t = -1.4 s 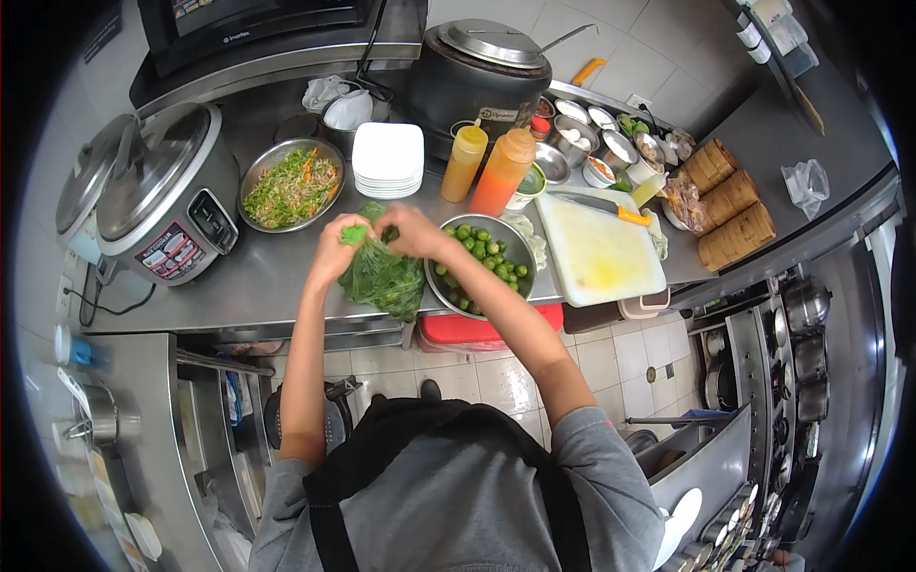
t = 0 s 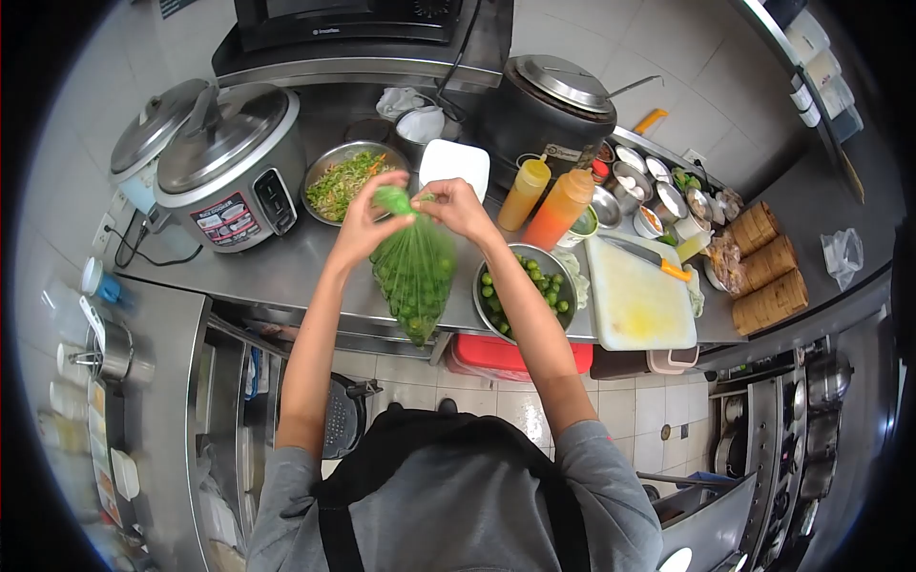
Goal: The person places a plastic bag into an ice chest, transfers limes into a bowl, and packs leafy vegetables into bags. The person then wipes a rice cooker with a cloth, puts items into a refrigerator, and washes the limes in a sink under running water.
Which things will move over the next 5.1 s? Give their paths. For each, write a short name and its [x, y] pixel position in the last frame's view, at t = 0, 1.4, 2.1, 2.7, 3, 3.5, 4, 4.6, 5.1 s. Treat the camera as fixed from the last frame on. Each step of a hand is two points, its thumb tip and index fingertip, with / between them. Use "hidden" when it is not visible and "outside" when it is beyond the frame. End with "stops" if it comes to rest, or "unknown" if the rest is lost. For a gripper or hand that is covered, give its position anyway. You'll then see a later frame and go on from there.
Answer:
left hand: [412, 223]/[402, 179] [418, 254]/[427, 253] [402, 266]/[403, 253] [408, 254]/[407, 256] [412, 265]/[409, 267] [397, 253]/[395, 249] [407, 247]/[412, 239] [413, 246]/[415, 241] [414, 249]/[413, 250]
right hand: [415, 206]/[416, 202] [408, 215]/[400, 211] [454, 288]/[457, 295] [340, 278]/[329, 275] [382, 238]/[371, 235] [402, 224]/[413, 224] [421, 244]/[426, 252] [412, 254]/[421, 250] [419, 253]/[427, 252]

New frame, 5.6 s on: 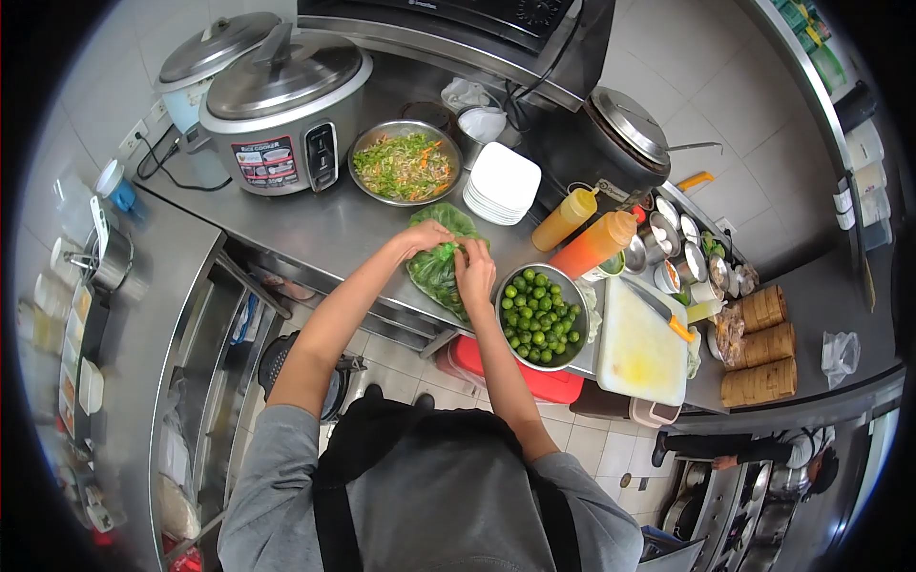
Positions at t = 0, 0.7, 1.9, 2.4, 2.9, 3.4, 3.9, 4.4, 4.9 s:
left hand: [455, 239]/[453, 245] [451, 241]/[448, 239] outside outside unknown
right hand: [460, 251]/[462, 247] [458, 230]/[462, 228] outside unknown

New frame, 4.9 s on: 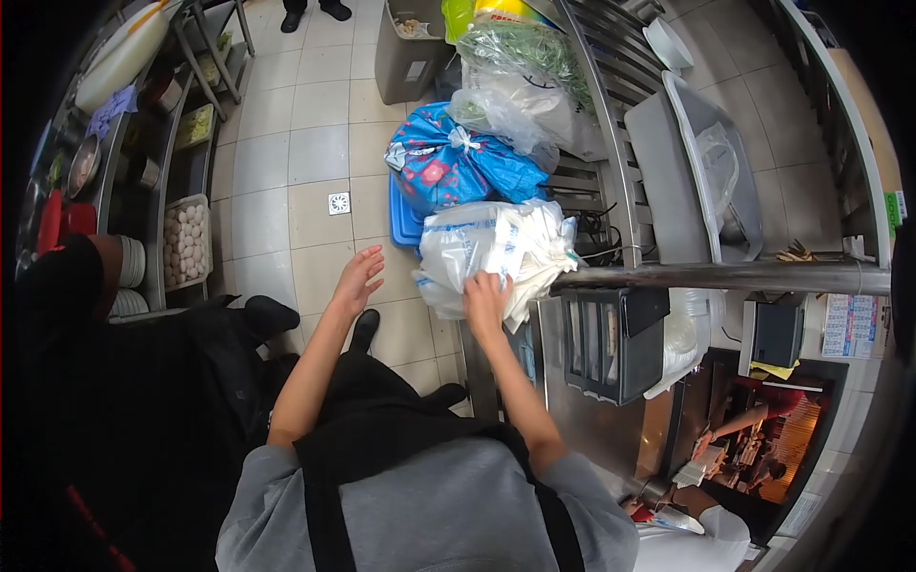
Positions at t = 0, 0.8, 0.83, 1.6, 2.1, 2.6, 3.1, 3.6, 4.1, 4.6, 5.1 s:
clear plastic bag with blue print: [465, 255] [436, 396] [431, 404] [394, 543] outside outside outside outside outside outside outside
left hand: [376, 253]/[379, 249] [491, 369]/[480, 332] [492, 377]/[480, 339] [384, 551]/[354, 521] outside outside outside outside outside outside outside
right hand: [471, 292]/[472, 288] [394, 442]/[395, 436] [388, 449]/[390, 441] outside/[425, 561] outside outside/[383, 570] outside outside outside outside outside

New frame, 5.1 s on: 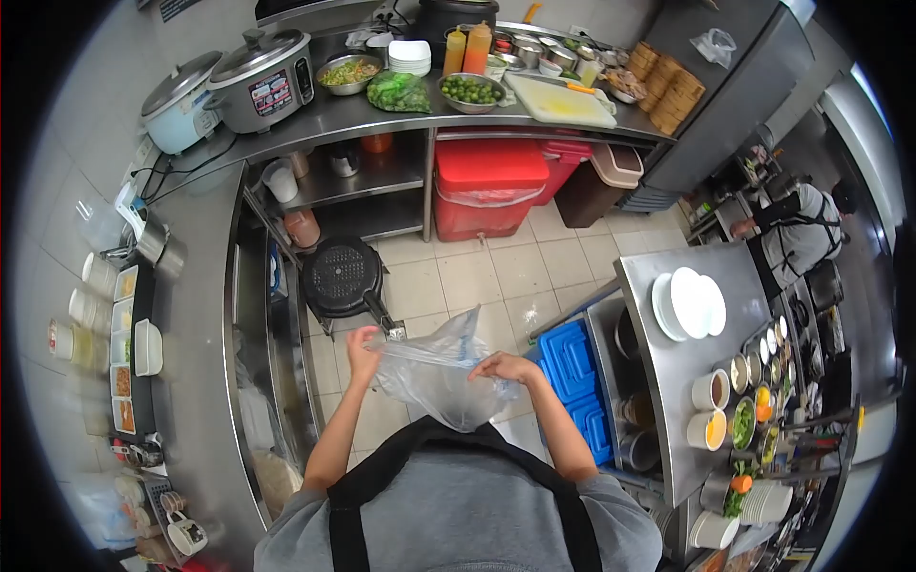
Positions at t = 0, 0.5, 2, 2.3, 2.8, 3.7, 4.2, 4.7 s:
clear plastic bag with blue print: [441, 375] [488, 276] [330, 134] [341, 248] [388, 415] [398, 533] [402, 552] outside
left hand: [385, 347]/[379, 333] [431, 272]/[445, 257] [312, 166]/[321, 158] [364, 278]/[367, 273] [421, 400]/[407, 406] [434, 536]/[438, 541] [435, 552]/[435, 556] outside
right hand: [480, 371]/[473, 370] [539, 276]/[520, 253] [349, 99]/[347, 102] [332, 156]/[327, 161] [196, 361]/[185, 376] outside unknown

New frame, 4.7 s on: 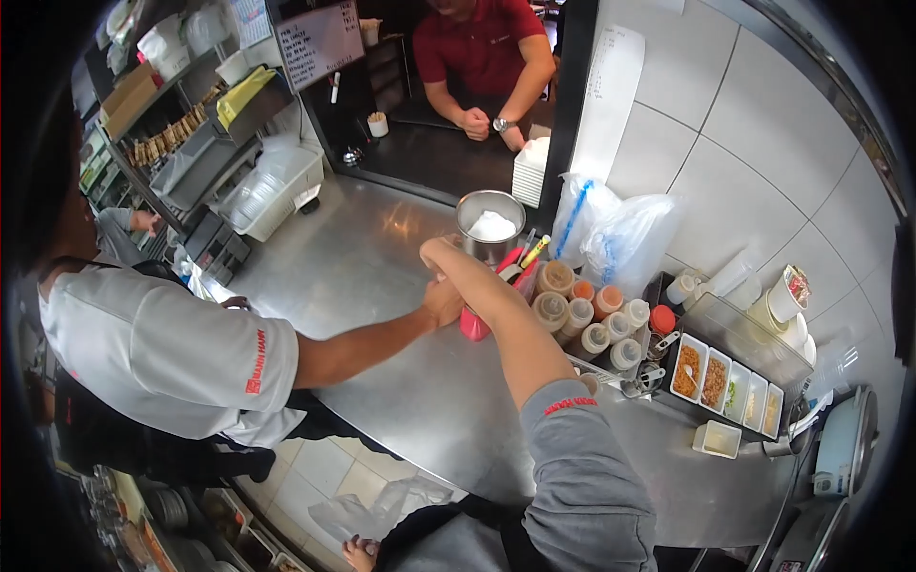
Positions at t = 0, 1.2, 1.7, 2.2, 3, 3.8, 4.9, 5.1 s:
clear plastic bag with blue print: [379, 511] outside outside outside outside outside outside outside
left hand: [372, 539]/[367, 536] outside outside outside [778, 537]/[773, 537] unknown
right hand: [441, 271]/[439, 267] outside outside outside outside unknown

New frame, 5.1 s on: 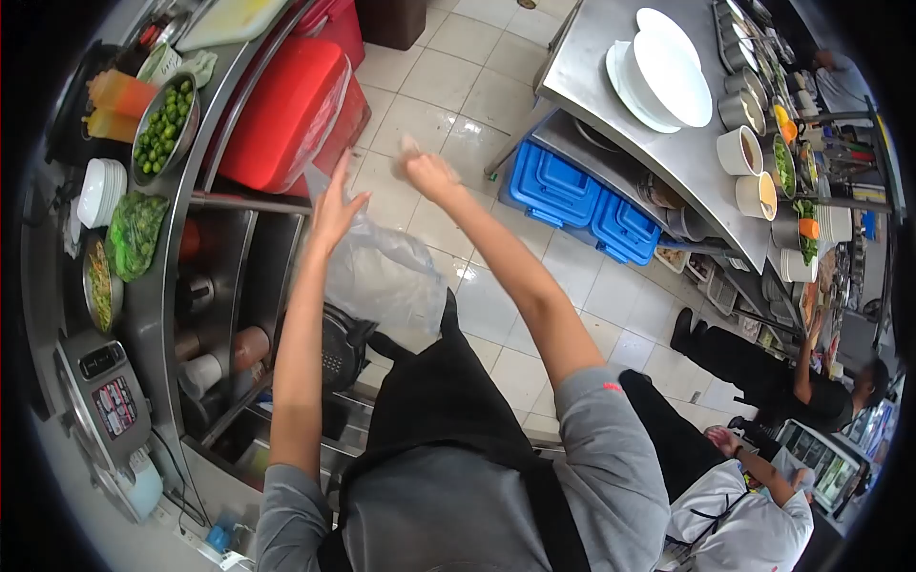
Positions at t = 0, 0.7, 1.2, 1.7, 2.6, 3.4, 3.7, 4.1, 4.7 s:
clear plastic bag with blue print: [382, 275] [310, 340] [301, 314] [278, 269] [305, 319] [325, 338] [322, 361] [305, 357] [292, 350]
beige cloth: [415, 154] [501, 173] [582, 259] [540, 135] [609, 216] [525, 204] [472, 166] [500, 223] [506, 199]
left hand: [366, 196]/[356, 164] [293, 360]/[293, 359] [279, 329]/[279, 329] [263, 288]/[260, 285] [294, 310]/[295, 307] [308, 355]/[307, 355] [309, 369]/[310, 367] [296, 372]/[296, 364] [286, 360]/[287, 355]
right hand: [416, 174]/[419, 172] [516, 188]/[520, 182] [594, 252]/[596, 259] [601, 135]/[606, 127] [646, 226]/[644, 231] [507, 181]/[523, 190] [495, 175]/[502, 177] [505, 219]/[514, 221] [527, 190]/[516, 185]

